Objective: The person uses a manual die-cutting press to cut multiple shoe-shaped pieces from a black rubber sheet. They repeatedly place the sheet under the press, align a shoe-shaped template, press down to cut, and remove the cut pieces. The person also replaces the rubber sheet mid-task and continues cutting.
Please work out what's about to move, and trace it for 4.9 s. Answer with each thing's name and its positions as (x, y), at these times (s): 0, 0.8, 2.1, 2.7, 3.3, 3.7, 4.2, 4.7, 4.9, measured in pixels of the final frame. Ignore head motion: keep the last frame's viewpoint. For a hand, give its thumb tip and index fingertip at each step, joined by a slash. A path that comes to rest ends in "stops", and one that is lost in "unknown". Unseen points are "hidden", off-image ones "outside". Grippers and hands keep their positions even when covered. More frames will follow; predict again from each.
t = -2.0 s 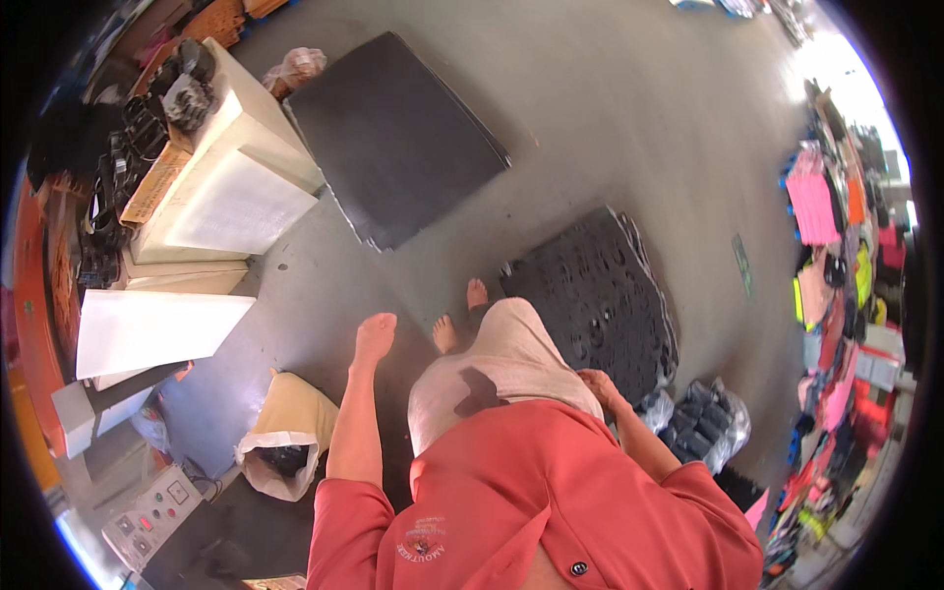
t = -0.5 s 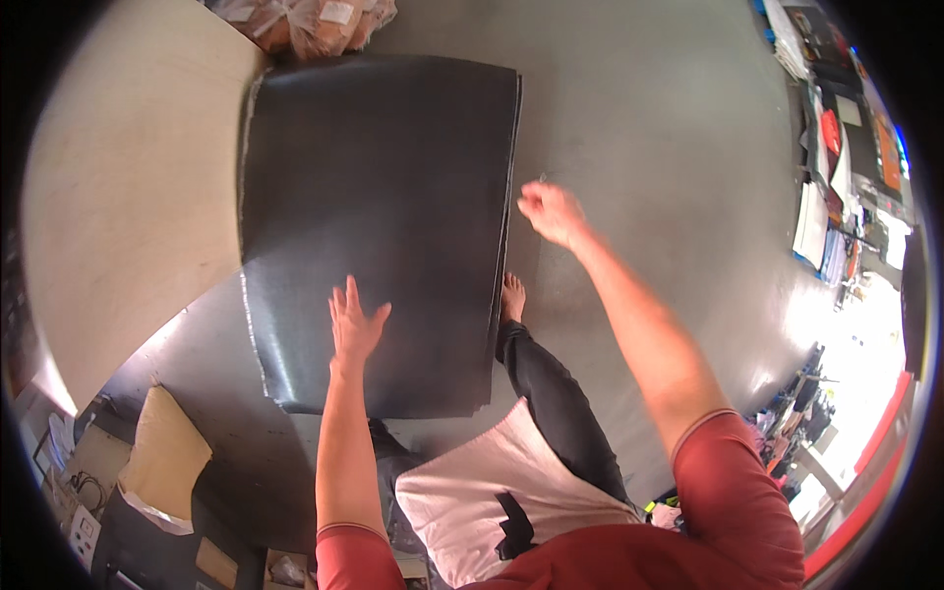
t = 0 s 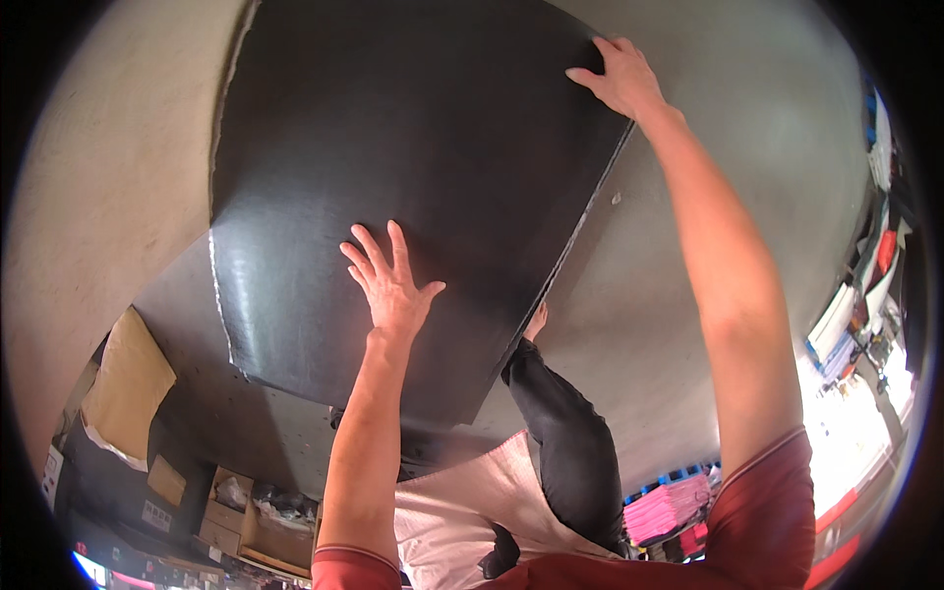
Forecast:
large black rubber sheet: (406, 199) (394, 204) (230, 570) outside hidden outside outside (157, 556) (158, 556)
left hand: (436, 287)/(390, 221) (445, 280)/(399, 215) outside unknown
right hand: (573, 75)/(601, 40) (532, 126)/(546, 134) outside unknown

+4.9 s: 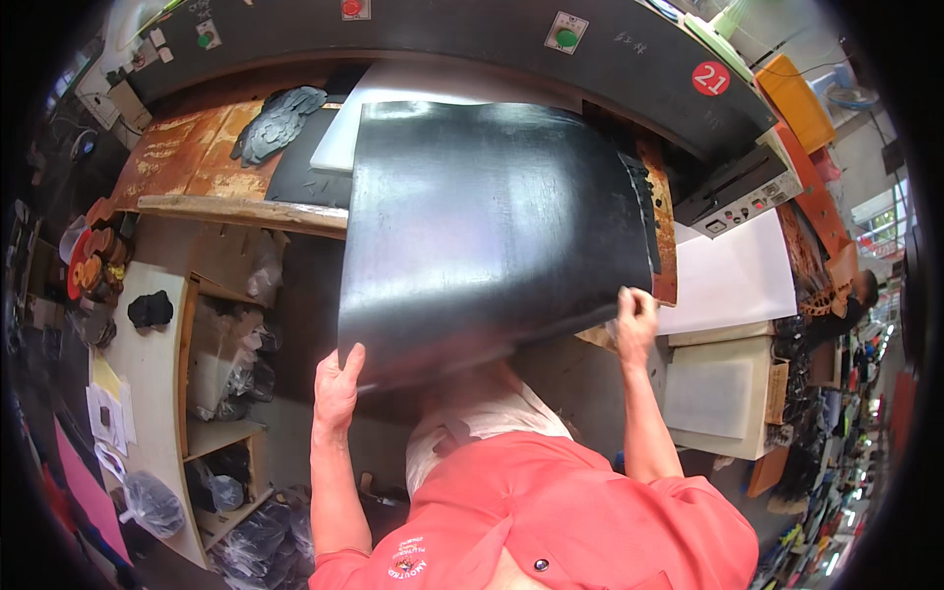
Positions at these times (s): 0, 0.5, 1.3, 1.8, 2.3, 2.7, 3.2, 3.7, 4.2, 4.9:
large black rubber sheet: (487, 236) (484, 215) (458, 185) (465, 163) (484, 148) (501, 154) (475, 148) (441, 126) stops
metal shoe-shaped cutting die: hidden hidden hidden hidden hidden hidden (637, 259) (575, 160) (447, 132) (451, 132)
stack of black rubber sole pieces: (277, 125) (277, 125) (277, 125) (277, 125) (277, 125) (277, 125) (277, 125) (277, 125) (291, 129) (305, 105)
left hand: (360, 347)/(371, 340) (304, 292)/(312, 291) (334, 183)/(320, 161) (394, 144)/(382, 116) (452, 203)/(465, 151) (429, 191)/(462, 150) (462, 205)/(466, 152) (424, 150)/(417, 120) (285, 141)/(245, 141) (307, 136)/(290, 106)
right hand: (622, 288)/(625, 289) (621, 302)/(624, 306) (620, 262)/(634, 272) (620, 187)/(636, 189) (653, 140)/(632, 131) (575, 235)/(585, 220) (625, 231)/(630, 220) (561, 187)/(580, 160) (428, 161)/(444, 125) (434, 164)/(451, 127)

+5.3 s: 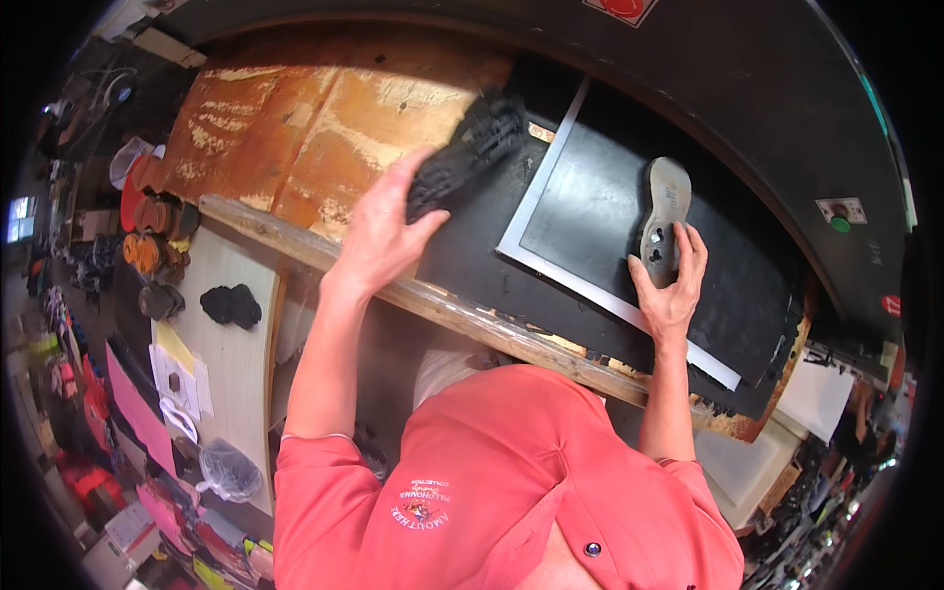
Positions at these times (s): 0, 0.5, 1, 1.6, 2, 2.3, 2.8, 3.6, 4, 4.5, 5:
metal shoe-shaped cutting die: (664, 218) (668, 214) (668, 214) (668, 214) (668, 214) (668, 214) (668, 214) (668, 214) (688, 211) (667, 198) (626, 160)
stack of black rubber sole pieces: (466, 155) (455, 174) (458, 191) (453, 200) (360, 282) (271, 332) (243, 350) (234, 351) stops
left hand: (440, 216)/(431, 149) (452, 211)/(426, 145) (455, 221)/(425, 162) (441, 232)/(407, 174) (317, 312)/(309, 247) (248, 338)/(253, 322) (220, 340)/(225, 337) (207, 325)/(206, 317) (576, 220)/(586, 193) (569, 218)/(579, 173) (560, 216)/(564, 163)
right hand: (632, 261)/(676, 222) (491, 188)/(455, 125) (484, 210)/(471, 144) (493, 217)/(481, 154) (398, 289)/(411, 251) (293, 340)/(306, 317) (253, 356)/(273, 334) (300, 318)/(300, 297) (663, 255)/(708, 221) (635, 245)/(667, 201) (582, 193)/(623, 159)

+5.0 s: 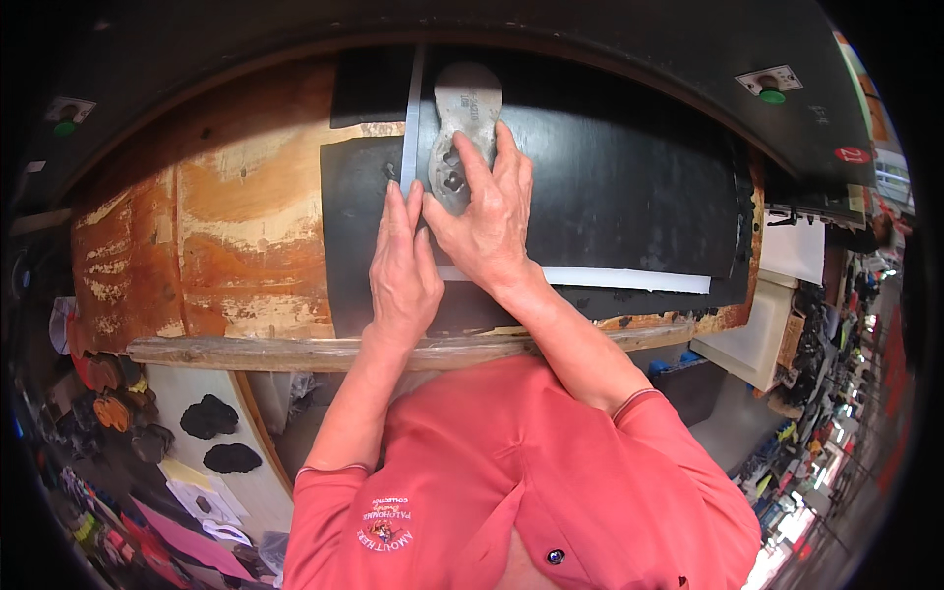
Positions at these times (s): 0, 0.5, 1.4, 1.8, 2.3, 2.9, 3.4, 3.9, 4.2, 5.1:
metal shoe-shaped cutting die: (465, 136) (454, 179) hidden hidden (460, 257) (521, 278) (518, 275) (514, 282) (521, 282) (526, 277)
black rubber sole cutout: hidden hidden hidden hidden hidden hidden hidden (511, 329) (480, 313) (302, 339)
wooden sliding press table: (413, 221) (470, 262) (483, 287) (466, 285) (441, 375) stops
left hand: (420, 233)/(392, 182) (463, 323)/(473, 318) (449, 266)/(438, 281) (459, 284)/(447, 297) (432, 357)/(428, 340) (497, 370)/(479, 345) (517, 338)/(505, 299) (514, 320)/(509, 302) (442, 310)/(457, 304) (278, 352)/(273, 337)
right hand: (433, 195)/(462, 136) (607, 193)/(615, 177) (617, 244)/(621, 247) (622, 261)/(622, 262) (475, 324)/(504, 264) (525, 338)/(531, 268) (536, 339)/(526, 270) (529, 346)/(527, 271) (534, 344)/(528, 273) (542, 338)/(534, 270)

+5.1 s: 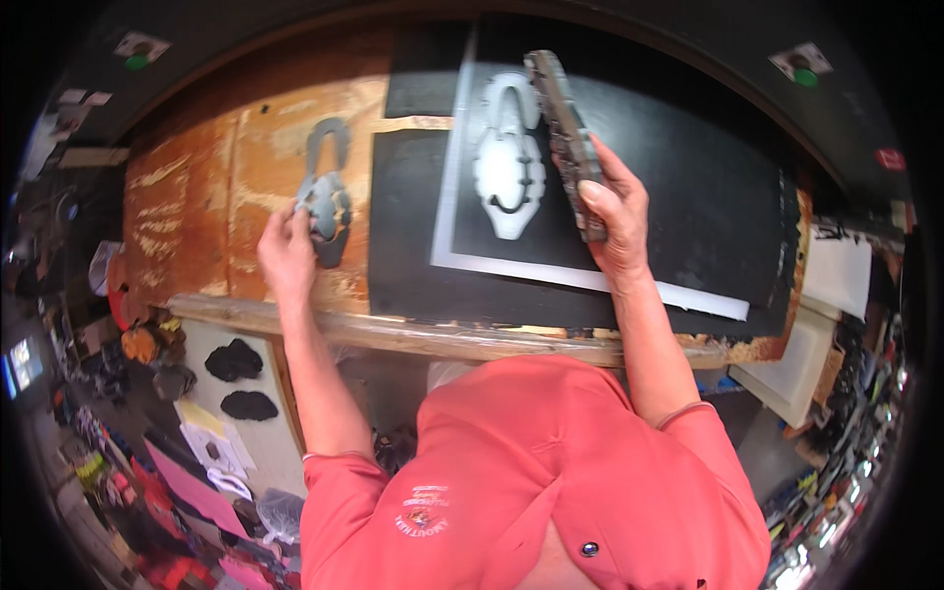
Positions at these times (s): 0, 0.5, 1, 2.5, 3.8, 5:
metal shoe-shaped cutting die: (566, 143) (574, 146) (580, 151) hidden (623, 279) (645, 296)
black rubber sole cutout: (325, 192) (374, 329) stops
wooden sliding press table: (443, 206) (443, 206) (443, 206) (433, 202) (479, 294) (479, 294)
left hand: (296, 202)/(296, 194) (503, 215)/(487, 164) (487, 223)/(482, 187) (533, 221)/(509, 231) (561, 358)/(561, 333) (568, 322)/(573, 315)
right hand: (583, 181)/(575, 133) (553, 202)/(587, 149) (557, 213)/(597, 162) (685, 231)/(685, 239) (605, 321)/(625, 278) (650, 327)/(652, 278)

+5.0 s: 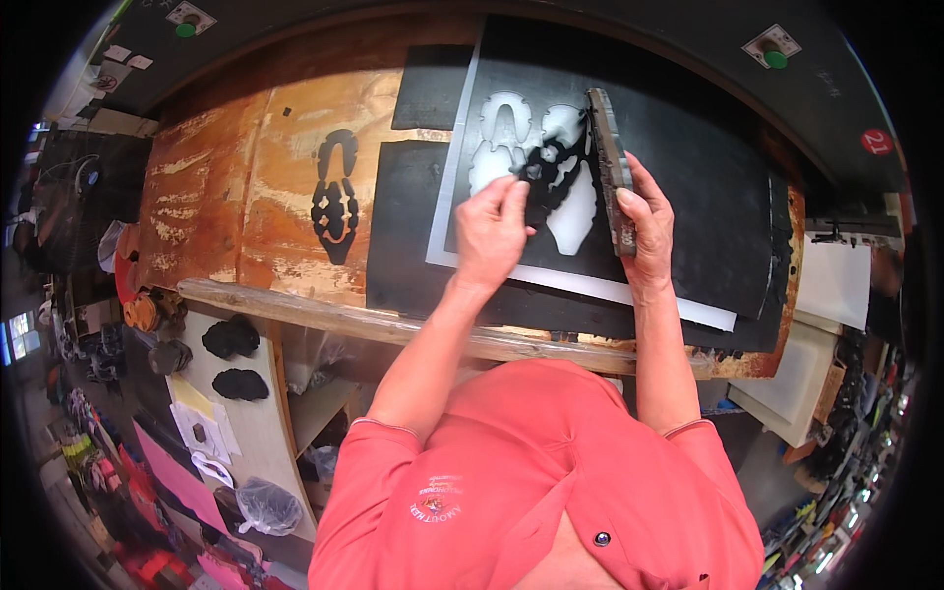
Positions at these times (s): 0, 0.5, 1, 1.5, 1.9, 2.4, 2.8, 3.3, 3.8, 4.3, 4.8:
metal shoe-shaped cutting die: (611, 171) (613, 173) (627, 178) (627, 170) (619, 163) hidden hidden hidden (615, 186) (621, 165) (639, 177)
black rubber sole cutout: (552, 165) (373, 157) (319, 188) stops
wooden sliding press table: (450, 214) (450, 214) (450, 214) (450, 214) (490, 236) (527, 253) (538, 256) (539, 257) (519, 241) (503, 217) (503, 217)
left hand: (522, 185)/(530, 185) (350, 200)/(365, 203) (295, 225)/(289, 218) (478, 244)/(480, 222) (514, 310)/(508, 313) (496, 280)/(485, 288) (498, 260)/(477, 270) (496, 255)/(470, 266) (509, 283)/(489, 296) (576, 239)/(581, 209) (604, 210)/(602, 168)
right hand: (618, 192)/(617, 155) (624, 199)/(621, 161) (629, 207)/(635, 168) (603, 217)/(630, 177) (592, 208)/(621, 170) (763, 222)/(764, 215) (662, 292)/(665, 294) (662, 294)/(660, 295) (661, 277)/(666, 271) (600, 204)/(630, 163) (632, 203)/(646, 163)

